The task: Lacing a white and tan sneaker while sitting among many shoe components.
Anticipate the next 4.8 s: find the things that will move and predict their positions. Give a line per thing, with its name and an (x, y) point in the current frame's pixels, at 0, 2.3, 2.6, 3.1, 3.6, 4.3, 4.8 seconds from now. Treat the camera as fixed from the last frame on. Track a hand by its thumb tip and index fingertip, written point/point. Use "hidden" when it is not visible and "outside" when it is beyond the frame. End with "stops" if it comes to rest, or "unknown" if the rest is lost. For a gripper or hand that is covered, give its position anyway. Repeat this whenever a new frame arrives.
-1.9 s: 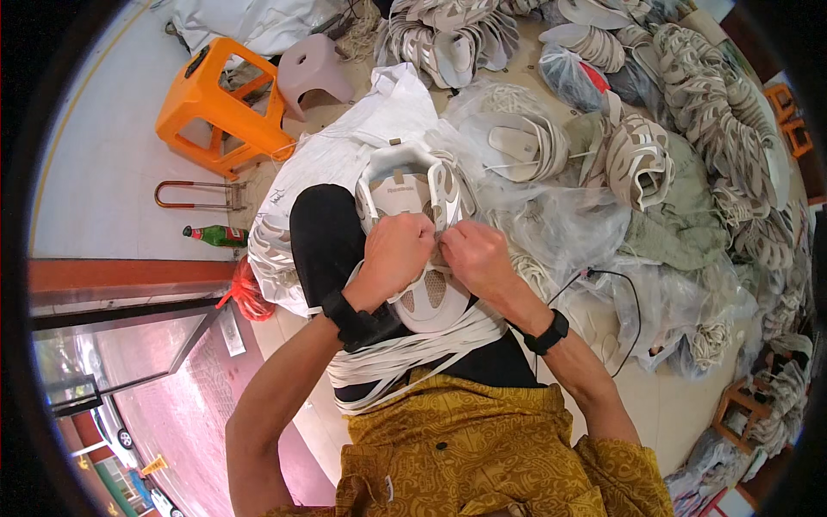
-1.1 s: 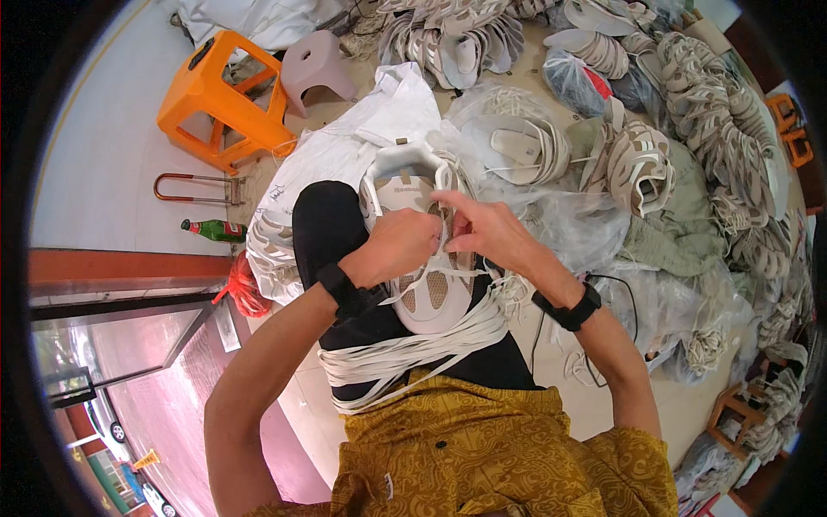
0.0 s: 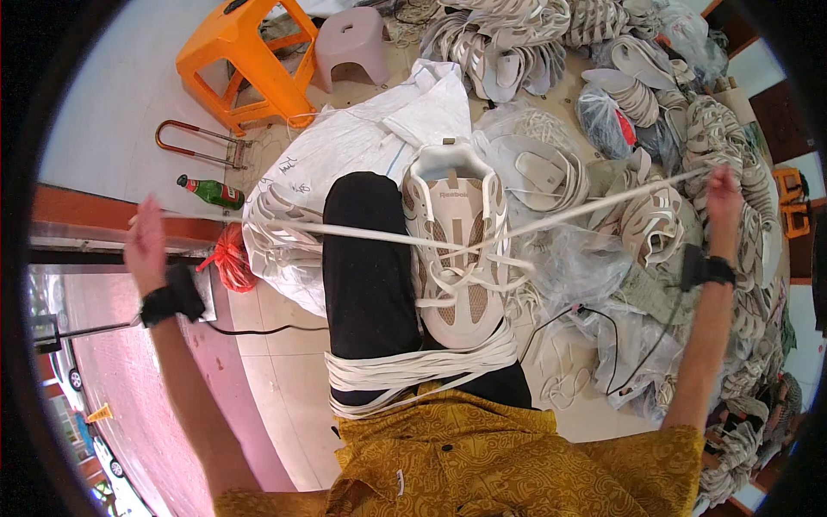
left hand: (136, 223)/(142, 202) (434, 258)/(439, 251) (427, 256)/(427, 250) (419, 254)/(415, 241) (435, 268)/(436, 262) (431, 260)/(429, 255) (433, 264)/(443, 259)
right hand: (730, 171)/(725, 163) (523, 246)/(523, 244) (550, 210)/(538, 200) (541, 224)/(533, 212) (524, 235)/(518, 215) (535, 223)/(538, 228) (538, 223)/(548, 234)

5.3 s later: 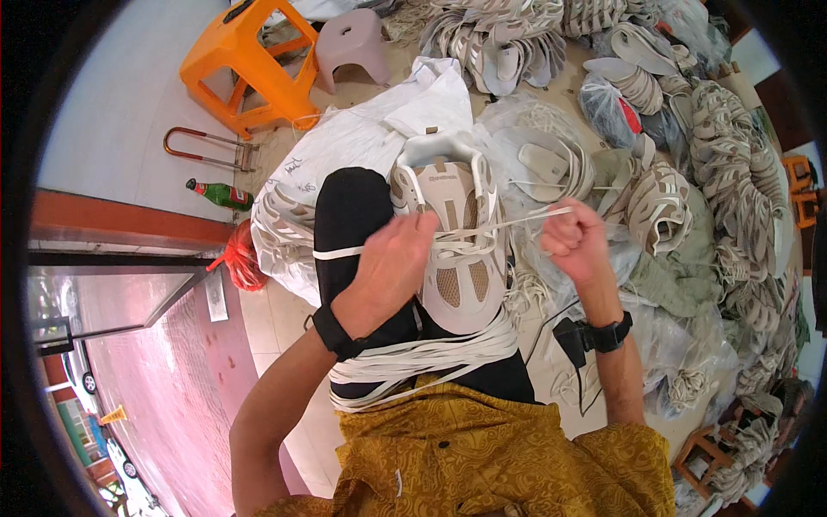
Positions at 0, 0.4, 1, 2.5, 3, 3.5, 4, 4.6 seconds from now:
left hand: (419, 238)/(428, 225) (408, 244)/(410, 233) (404, 257)/(402, 247) (404, 250)/(406, 220) (405, 235)/(396, 234) (400, 229)/(390, 227) stops
right hand: (571, 204)/(580, 223) (572, 178)/(567, 191) (506, 237)/(503, 217) (503, 242)/(503, 231) (524, 220)/(515, 222) (493, 249)/(497, 246) (478, 255)/(474, 241) (520, 235)/(518, 234)

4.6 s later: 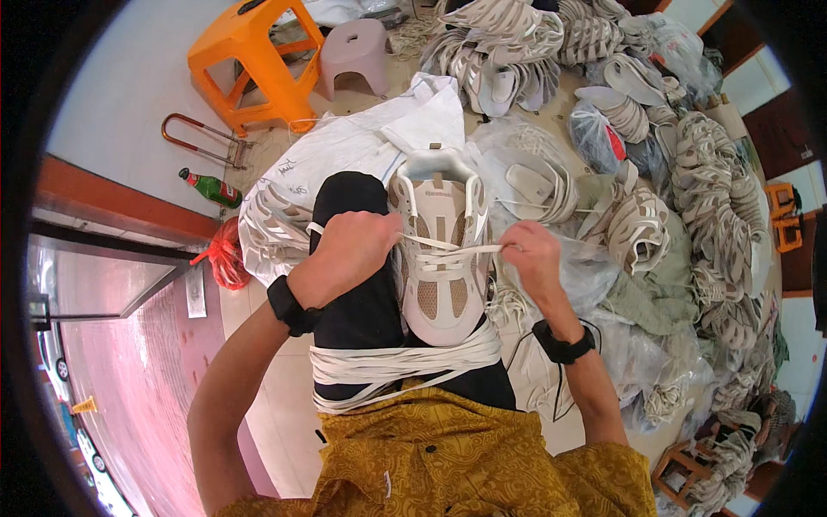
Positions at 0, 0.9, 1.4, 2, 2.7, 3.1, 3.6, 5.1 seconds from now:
white flat shoelace: (442, 255) (441, 253) (438, 249) (437, 248) (437, 249) (415, 255) (431, 255) (424, 266)
left hand: (396, 233)/(385, 232) (354, 257)/(360, 255) (358, 243)/(364, 230) (296, 195)/(318, 178) (95, 263)/(93, 255) (74, 309)/(74, 311) (145, 235)/(159, 219) (403, 250)/(395, 251)
right hand: (508, 247)/(506, 246) (488, 243)/(499, 238) (515, 209)/(516, 208) (517, 223)/(513, 191) (666, 164)/(651, 145) (781, 227)/(778, 214) (735, 209)/(732, 197) (464, 260)/(464, 257)

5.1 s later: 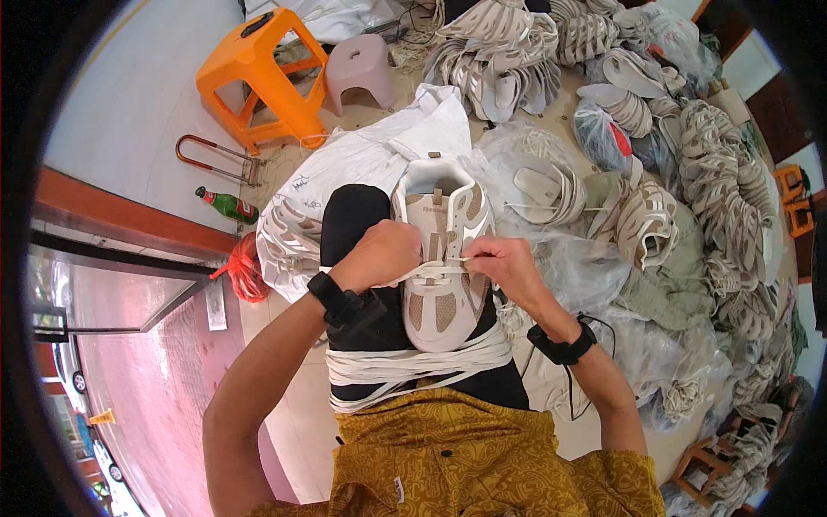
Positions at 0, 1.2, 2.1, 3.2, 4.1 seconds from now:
white flat shoelace: (434, 270) (445, 274) (437, 254) (448, 253) (443, 253)
left hand: (413, 256)/(406, 257) (450, 256)/(446, 259) (237, 188)/(258, 166) (412, 264)/(422, 251) (400, 267)/(404, 259)
right hand: (472, 263)/(471, 260) (472, 255)/(467, 231) (558, 188)/(557, 200) (700, 150)/(690, 145) (736, 179)/(729, 171)

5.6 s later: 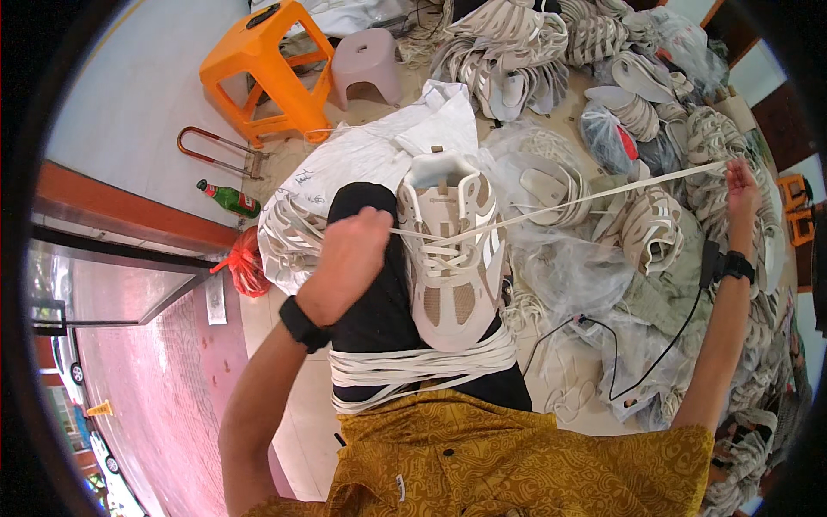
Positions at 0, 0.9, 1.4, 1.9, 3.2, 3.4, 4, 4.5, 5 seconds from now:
white flat shoelace: (446, 249) (446, 250) (440, 244) (441, 250) (446, 260) (447, 264) (455, 266) (451, 271) (438, 251)
left hand: (378, 234)/(376, 234) (191, 173)/(203, 162) (109, 269)/(102, 276) (230, 219)/(244, 209) (419, 246)/(413, 241) (423, 245)/(416, 245) (457, 235)/(460, 237) (448, 243)/(445, 245) (326, 154)/(346, 162)
right hand: (743, 162)/(737, 154) (771, 210)/(765, 200) (775, 220)/(771, 212) (564, 194)/(554, 196) (483, 238)/(485, 243) (478, 253)/(480, 250) (476, 248)/(482, 248) (479, 243)/(472, 222) (446, 248)/(436, 215)

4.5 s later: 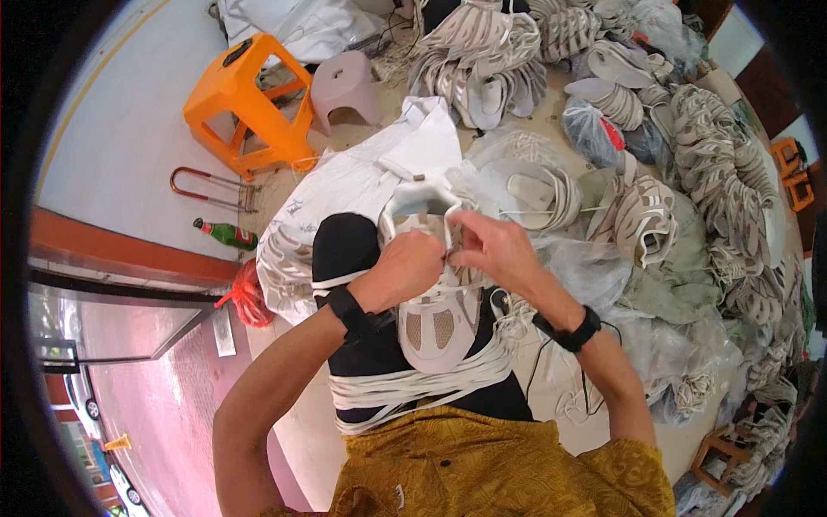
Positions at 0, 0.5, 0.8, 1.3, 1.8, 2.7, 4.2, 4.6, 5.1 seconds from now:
white flat shoelace: (437, 291) (408, 280) (413, 275) (425, 260) (431, 268) (423, 272) (425, 268) stops
left hand: (432, 263)/(430, 266) (285, 207)/(306, 210) (201, 186)/(219, 167) (153, 267)/(159, 261) (389, 256)/(400, 238) (383, 258)/(395, 237) (350, 258)/(345, 260) (305, 240)/(299, 242) (318, 216)/(323, 201)
right hand: (460, 261)/(452, 242) (424, 272)/(409, 242) (511, 179)/(510, 196) (707, 137)/(700, 135) (655, 120)/(651, 128) (459, 275)/(460, 269) (456, 257)/(459, 255) (580, 173)/(573, 176) (572, 165)/(562, 151)

